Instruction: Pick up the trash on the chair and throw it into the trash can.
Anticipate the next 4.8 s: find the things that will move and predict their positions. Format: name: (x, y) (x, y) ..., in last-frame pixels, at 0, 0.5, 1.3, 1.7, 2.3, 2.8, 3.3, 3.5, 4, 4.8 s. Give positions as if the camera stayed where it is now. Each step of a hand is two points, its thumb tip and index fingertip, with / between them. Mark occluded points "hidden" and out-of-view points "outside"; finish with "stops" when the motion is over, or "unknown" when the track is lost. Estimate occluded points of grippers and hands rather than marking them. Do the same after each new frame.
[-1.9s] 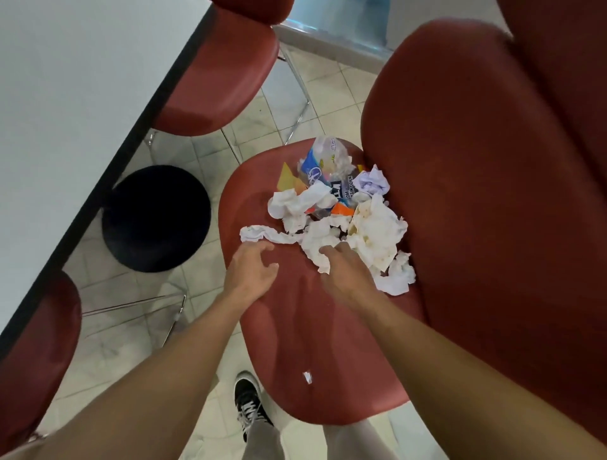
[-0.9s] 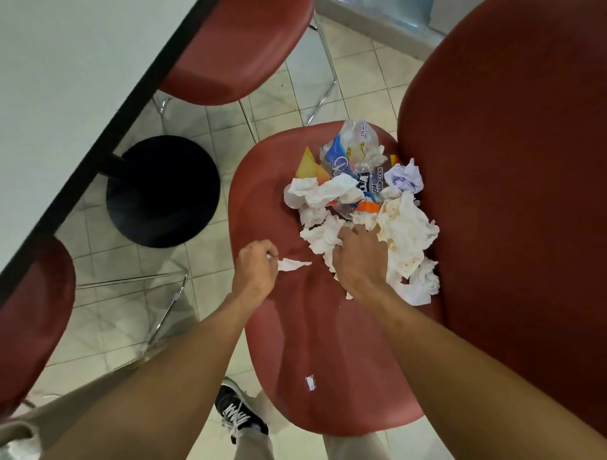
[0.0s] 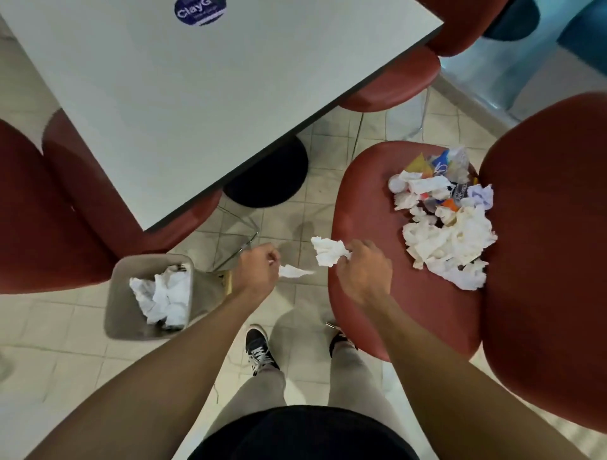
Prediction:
twisted white tissue strip: (292, 272) (193, 295) (130, 317) hidden hidden hidden hidden hidden hidden hidden
crumpled white tissue: (328, 250) (214, 271) (116, 291) hidden hidden hidden hidden hidden hidden hidden
small curled white tissue: hidden hidden hidden hidden (420, 235) (420, 235) (422, 225) (417, 233) (396, 237) (251, 257)
folded white napkin piece: hidden hidden hidden hidden hidden (440, 239) (426, 240) (426, 244) (421, 249) (290, 256)
left hand: (275, 261)/(280, 261) (173, 289)/(178, 288) (116, 320)/(120, 314) (153, 294)/(154, 289) (302, 244)/(303, 241) (408, 236)/(412, 231) (412, 238)/(428, 227) (405, 239)/(414, 238) (390, 238)/(397, 238) (250, 258)/(251, 256)
right hand: (348, 257)/(347, 250) (233, 269)/(236, 258) (134, 288)/(136, 265) (197, 275)/(192, 260) (359, 246)/(359, 230) (448, 254)/(451, 242) (424, 252)/(439, 223) (426, 256)/(437, 226) (417, 263)/(434, 232) (280, 269)/(301, 228)

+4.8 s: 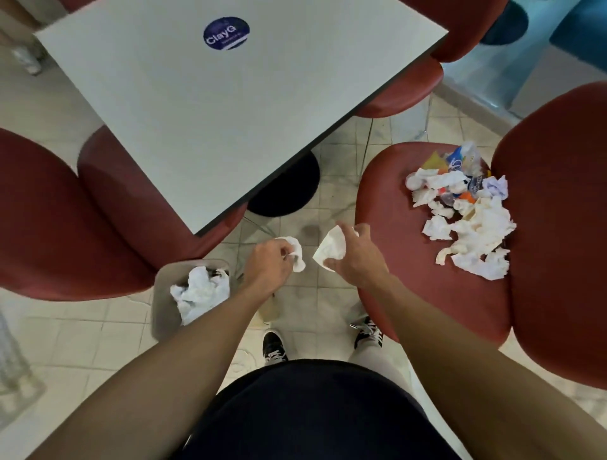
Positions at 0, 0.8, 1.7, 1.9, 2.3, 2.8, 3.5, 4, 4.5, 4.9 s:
small curled white tissue: (293, 252) (185, 311) hidden hidden hidden hidden hidden hidden hidden hidden
folded white napkin piece: (330, 248) (205, 292) hidden hidden hidden hidden hidden hidden hidden hidden
crumpled white napkin piece: (436, 228) (436, 228) (436, 228) (436, 228) (436, 228) (436, 228) (432, 246) (410, 234) (329, 247) (262, 268)
wide white tissue: (482, 267) (482, 267) (482, 267) (482, 267) (482, 267) (466, 262) (447, 270) (445, 254) (392, 254) (326, 260)
left hand: (293, 254)/(293, 251) (173, 311)/(178, 304) (238, 283)/(243, 276) (288, 268)/(291, 262) (382, 249)/(383, 236) (442, 231)/(444, 220) (422, 238)/(428, 240) (401, 228)/(407, 227) (315, 248)/(323, 244) (244, 273)/(250, 264)
right hand: (323, 261)/(338, 222) (203, 310)/(206, 266) (297, 289)/(304, 252) (339, 284)/(350, 253) (424, 279)/(440, 258) (476, 260)/(491, 250) (471, 276)/(465, 273) (453, 263)/(456, 266) (381, 278)/(383, 284) (313, 292)/(312, 297)

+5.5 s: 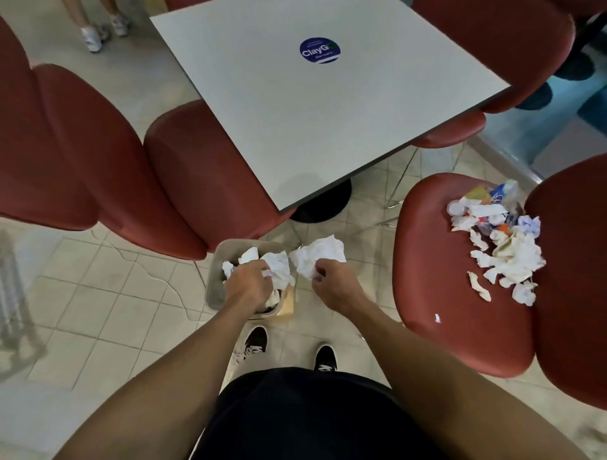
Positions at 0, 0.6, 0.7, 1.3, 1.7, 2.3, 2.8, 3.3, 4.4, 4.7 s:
crumpled white napkin piece: (277, 268) (227, 277) (228, 277) hidden hidden hidden hidden hidden hidden hidden
wide white tissue: (318, 255) (248, 264) (247, 265) hidden hidden hidden hidden hidden hidden hidden
triangular dotted napkin piece: hidden hidden hidden hidden hidden hidden hidden hidden (519, 279) (537, 288)
left hand: (265, 274)/(269, 270) (213, 284)/(218, 274) (217, 289)/(223, 275) (240, 275)/(249, 262) (284, 281)/(283, 286) (410, 288)/(412, 279) (480, 261)/(481, 254) (532, 243)/(530, 238) (518, 238)/(520, 243) (522, 235)/(527, 238)
right hand: (323, 281)/(325, 284) (255, 282)/(252, 277) (251, 282)/(252, 274) (277, 280)/(291, 259) (335, 298)/(348, 278) (453, 314)/(461, 297) (518, 298)/(527, 287) (550, 278)/(552, 272) (535, 280)/(535, 277) (553, 295)/(558, 292)

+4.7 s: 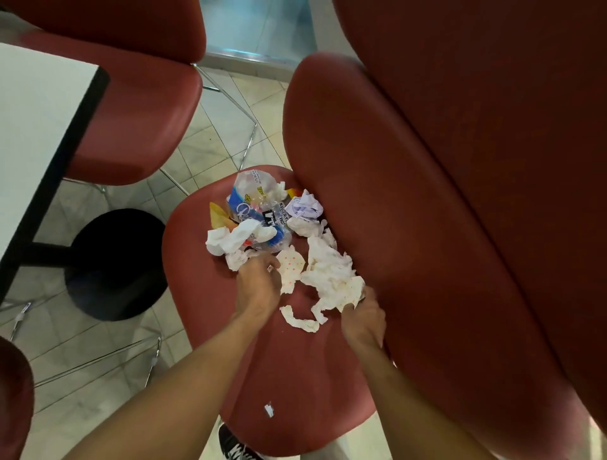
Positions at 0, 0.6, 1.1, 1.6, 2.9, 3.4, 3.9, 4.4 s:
rounded dotted napkin piece: (289, 267) (219, 382) outside outside outside hidden hidden hidden
triangular dotted napkin piece: (342, 293) (298, 365) outside outside outside hidden hidden hidden
left hand: (268, 271)/(279, 266) (193, 384)/(207, 374) outside outside outside outside outside outside
right hand: (351, 306)/(361, 287) (306, 399)/(321, 363) outside outside outside outside outside outside/(209, 459)

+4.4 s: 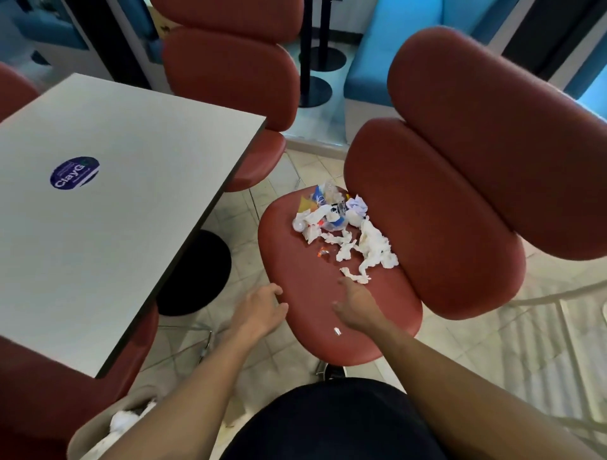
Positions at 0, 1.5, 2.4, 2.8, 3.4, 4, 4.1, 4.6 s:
ragged white tissue: (373, 247) (374, 245) (351, 247) (307, 292) (233, 376) outside outside outside
long crumpled white tissue: hidden (372, 227) (367, 224) (335, 272) (264, 334) (172, 410) (149, 427) (110, 451)
left hand: (285, 300)/(281, 287) (376, 244)/(367, 232) (345, 240)/(342, 244) (298, 286)/(296, 290) (217, 376)/(218, 381) outside outside outside
right hand: (333, 303)/(339, 279) (378, 232)/(379, 227) (371, 223)/(370, 222) (339, 268)/(338, 272) (270, 329)/(273, 337) (175, 402)/(176, 400) (153, 417)/(155, 416) (133, 445)/(140, 432)

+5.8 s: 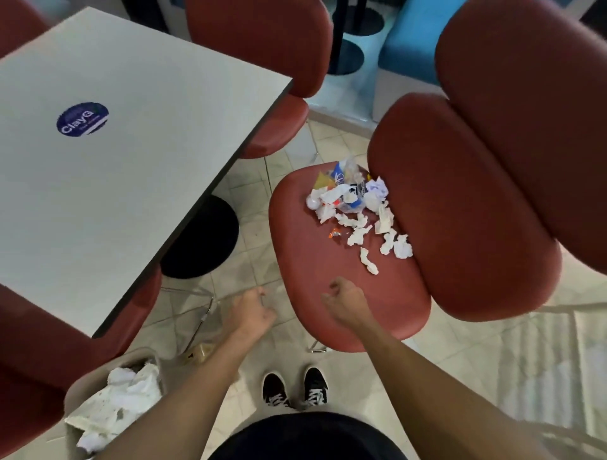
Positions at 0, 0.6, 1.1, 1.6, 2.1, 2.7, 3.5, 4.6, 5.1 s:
square dotted napkin piece: (384, 220) (384, 220) (384, 220) (379, 223) (363, 229) (304, 288) (205, 365) (110, 399) hidden
small twisted white tissue: (388, 242) (388, 242) (388, 242) (388, 241) (387, 239) (342, 280) (257, 333) (144, 385) hidden
left hand: (272, 306)/(269, 288) (358, 245)/(354, 235) (395, 221)/(391, 219) (391, 231)/(381, 227) (376, 234)/(366, 227) (297, 300)/(302, 290) (181, 395)/(186, 366) (84, 424)/(81, 405) (160, 371)/(162, 348)
right hand: (326, 296)/(328, 288) (392, 250)/(393, 243) (389, 245)/(386, 241) (383, 246)/(384, 244) (388, 247)/(386, 247) (346, 301)/(335, 298) (261, 356)/(250, 350) (119, 404)/(123, 389) (192, 357)/(196, 339)

